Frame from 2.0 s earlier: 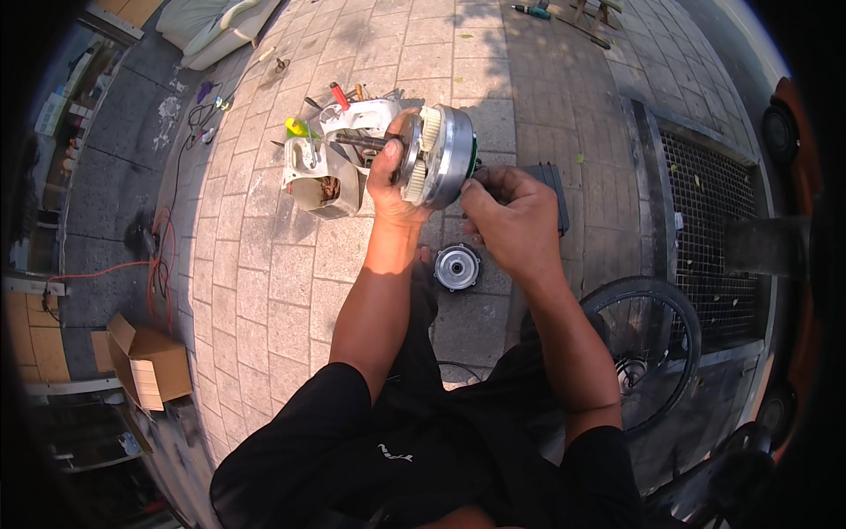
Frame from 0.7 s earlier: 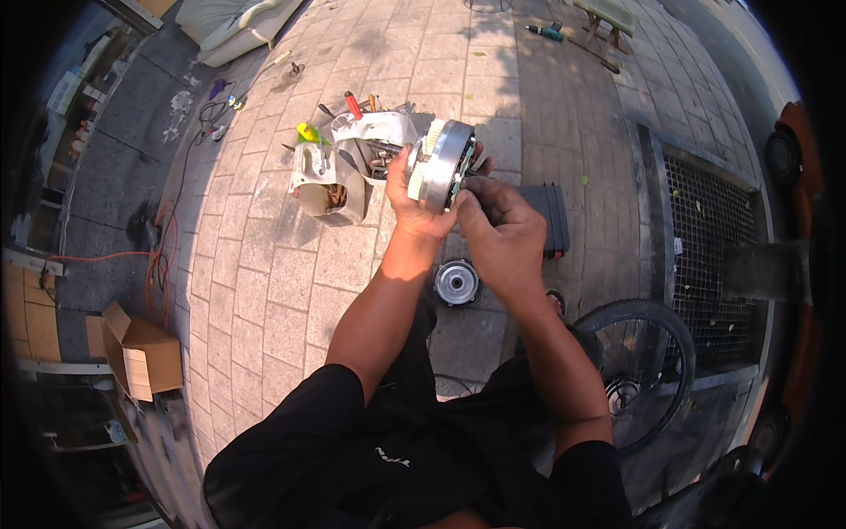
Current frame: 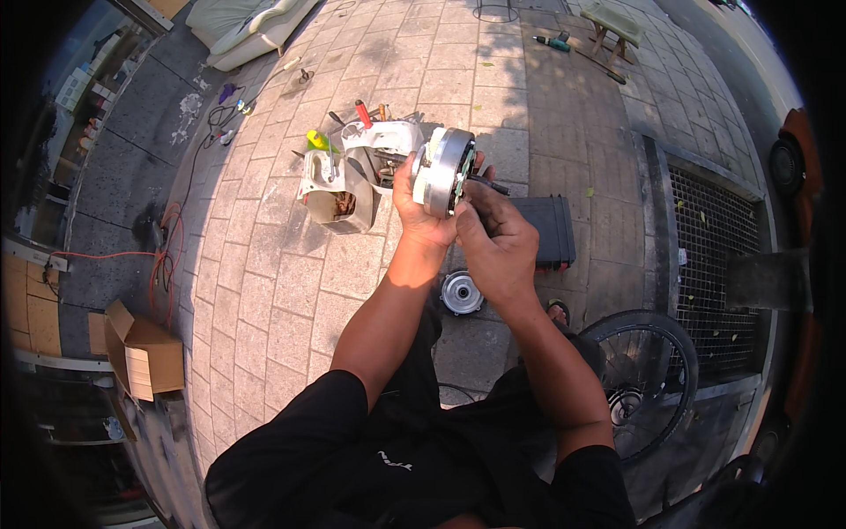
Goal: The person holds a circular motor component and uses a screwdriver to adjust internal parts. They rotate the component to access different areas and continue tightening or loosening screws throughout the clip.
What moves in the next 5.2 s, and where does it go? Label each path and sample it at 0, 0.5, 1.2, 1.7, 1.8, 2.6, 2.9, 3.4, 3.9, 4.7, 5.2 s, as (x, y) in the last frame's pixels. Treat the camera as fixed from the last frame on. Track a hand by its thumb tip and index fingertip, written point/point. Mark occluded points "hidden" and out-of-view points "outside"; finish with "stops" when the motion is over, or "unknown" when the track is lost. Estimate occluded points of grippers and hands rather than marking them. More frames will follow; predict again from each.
silver hub motor core with gears and green circuit board: (446, 172) (447, 173) (450, 174) (451, 175) (451, 174) (456, 174) (454, 171) (451, 172) (449, 179) (492, 210) (508, 165)
left hand: (407, 154)/(452, 138) (411, 155)/(456, 139) (414, 153)/(461, 138) (413, 156)/(462, 139) (412, 156)/(462, 139) (411, 159)/(467, 143) (412, 161)/(469, 145) (410, 165)/(470, 149) (405, 163)/(475, 154) (449, 169)/(502, 184) (500, 173)/(482, 127)
right hand: (461, 208)/(466, 189) (458, 210)/(464, 186) (458, 215)/(469, 189) (455, 216)/(466, 188) (455, 215)/(466, 187) (451, 219)/(466, 185) (449, 216)/(466, 181) (443, 219)/(458, 183) (469, 209)/(489, 163) (525, 180)/(506, 178) (542, 156)/(540, 136)

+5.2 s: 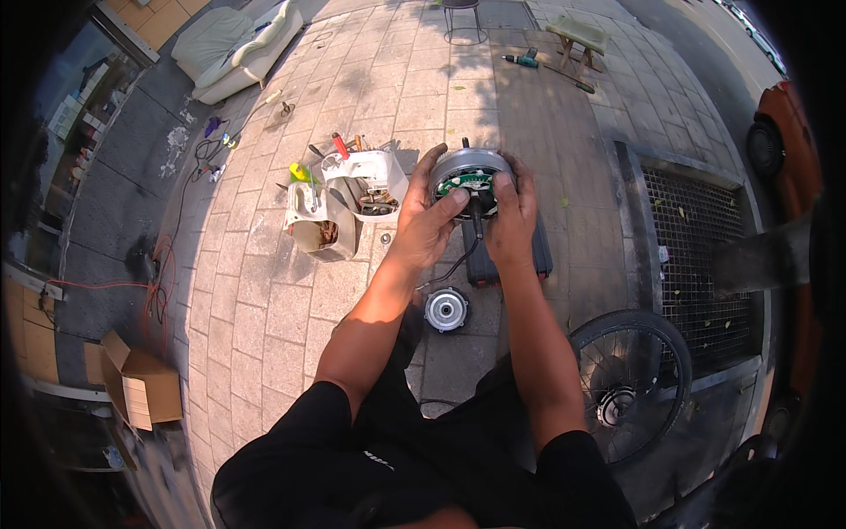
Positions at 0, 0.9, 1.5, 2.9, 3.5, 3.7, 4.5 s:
silver hub motor core with gears and green circuit board: (471, 184) (453, 183) stops
left hand: (461, 192)/(446, 151) (443, 191)/(424, 154) (441, 196)/(421, 156) (441, 190)/(426, 161) (447, 206)/(424, 156) (445, 207)/(423, 156) (440, 197)/(420, 156)
right hand: (502, 173)/(501, 154) (459, 189)/(481, 159) (454, 196)/(478, 163) (458, 187)/(479, 165) (456, 204)/(480, 166) stops

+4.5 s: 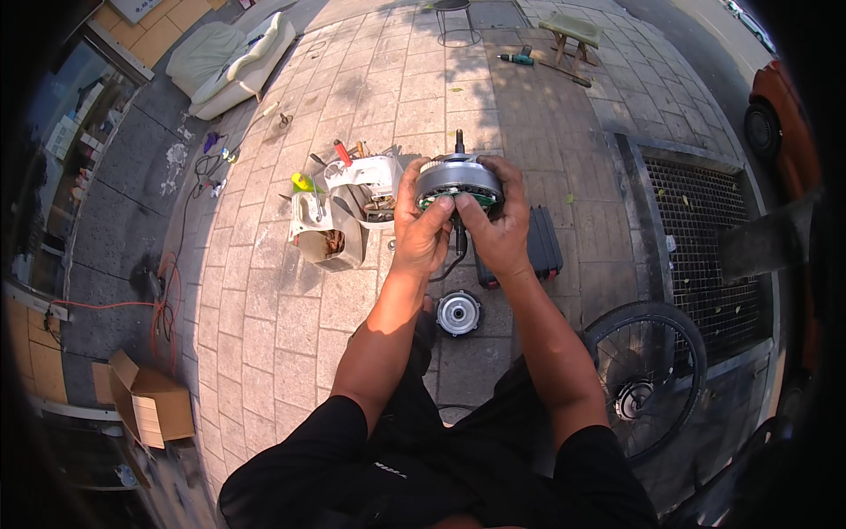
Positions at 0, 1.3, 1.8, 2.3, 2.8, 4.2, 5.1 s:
silver hub motor core with gears and green circuit board: (459, 186) (456, 186) (454, 188) (454, 189) (453, 189) (440, 194) (445, 191)
left hand: (448, 199)/(423, 159) (436, 200)/(419, 158) (439, 207)/(421, 158) (435, 210)/(420, 157) (435, 215)/(419, 155) (419, 224)/(406, 156) (427, 215)/(418, 153)
right hand: (460, 200)/(485, 164) (451, 201)/(479, 163) (447, 208)/(478, 165) (447, 210)/(478, 166) (449, 213)/(480, 166) (438, 229)/(465, 174) (444, 220)/(474, 171)

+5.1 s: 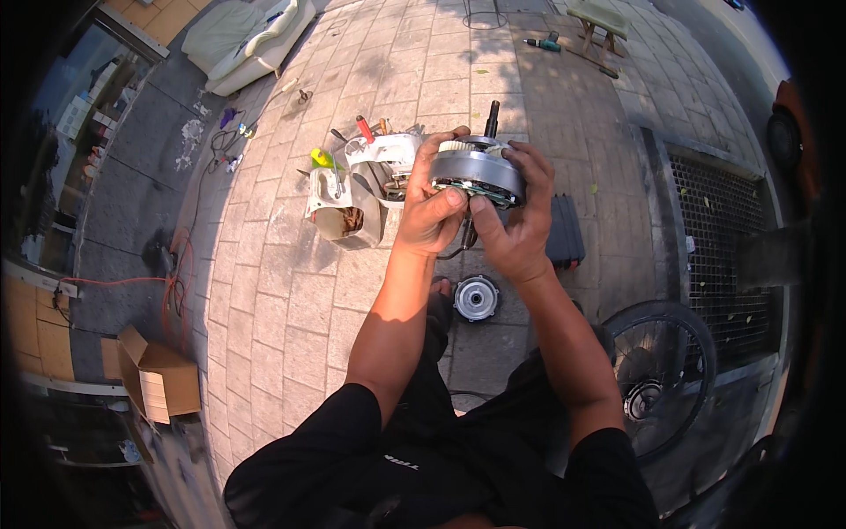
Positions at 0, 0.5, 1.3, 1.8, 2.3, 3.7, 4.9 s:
silver hub motor core with gears and green circuit board: (477, 172) (487, 167) (478, 178) (470, 183) (478, 176) (488, 193) (483, 191)
left hand: (458, 196)/(449, 130) (481, 195)/(460, 133) (460, 217)/(449, 132) (439, 219)/(444, 124) (459, 207)/(455, 127) (476, 160)/(482, 162) (470, 162)/(475, 163)
right hand: (474, 202)/(510, 153) (494, 191)/(522, 148) (478, 212)/(514, 160) (465, 217)/(500, 165) (475, 206)/(514, 155) (507, 166)/(507, 160) (501, 168)/(505, 161)

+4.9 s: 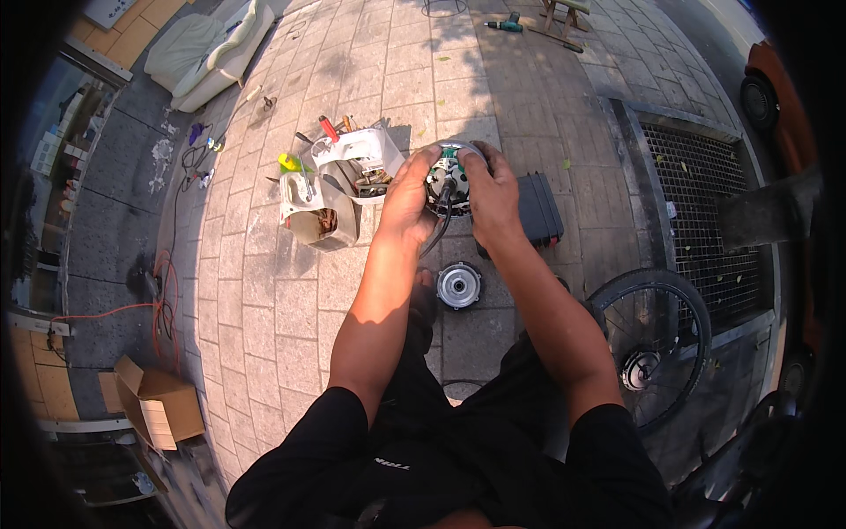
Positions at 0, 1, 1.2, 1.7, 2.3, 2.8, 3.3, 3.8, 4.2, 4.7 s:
silver hub motor core with gears and green circuit board: (451, 177) (449, 176) (448, 176) (445, 171) (444, 164) (437, 159) (437, 160) (429, 163) stops
left hand: (433, 149)/(439, 149) (428, 149)/(437, 150) (428, 149)/(437, 149) (421, 148)/(433, 145) (414, 148)/(430, 138) (392, 151)/(417, 133) (392, 154)/(414, 131) (377, 162)/(403, 129) stops
right hand: (466, 152)/(471, 144) (464, 153)/(467, 144) (463, 153)/(467, 143) (455, 153)/(464, 139) (451, 158)/(466, 138) (434, 169)/(458, 136) (431, 176)/(457, 136) (432, 187)/(448, 137) stops

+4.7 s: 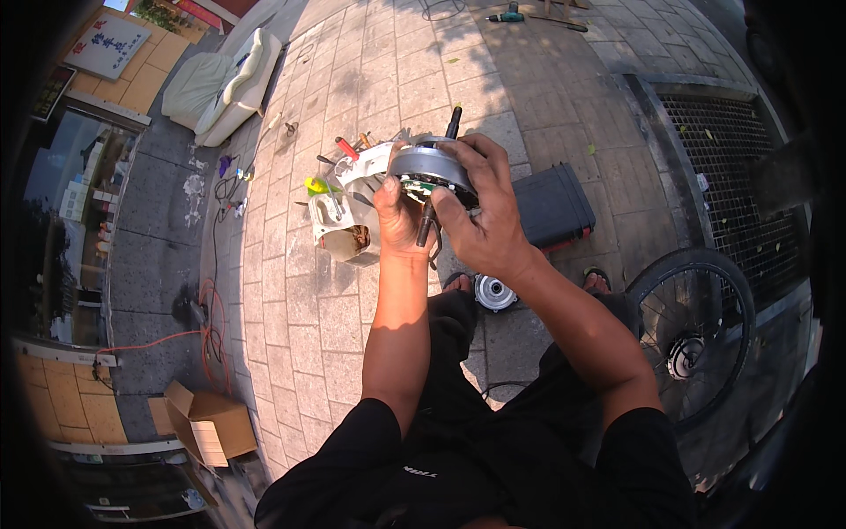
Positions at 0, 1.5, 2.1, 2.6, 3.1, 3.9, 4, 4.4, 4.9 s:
silver hub motor core with gears and green circuit board: (435, 173) (481, 159) (511, 156) (510, 159) (508, 160) (499, 161) (500, 159) (488, 159) (477, 162)
left hand: (387, 180)/(409, 142) (488, 174)/(452, 133) (524, 170)/(483, 136) (518, 165)/(482, 134) (523, 174)/(480, 138) (512, 170)/(470, 141) (511, 168)/(468, 139) (504, 177)/(457, 137) (498, 184)/(441, 141)
right hand: (442, 196)/(450, 144) (537, 128)/(509, 122) (562, 121)/(535, 124) (556, 122)/(529, 126) (558, 123)/(525, 125) (547, 125)/(512, 130) (546, 124)/(512, 130) (542, 120)/(504, 122) (526, 116)/(498, 105)

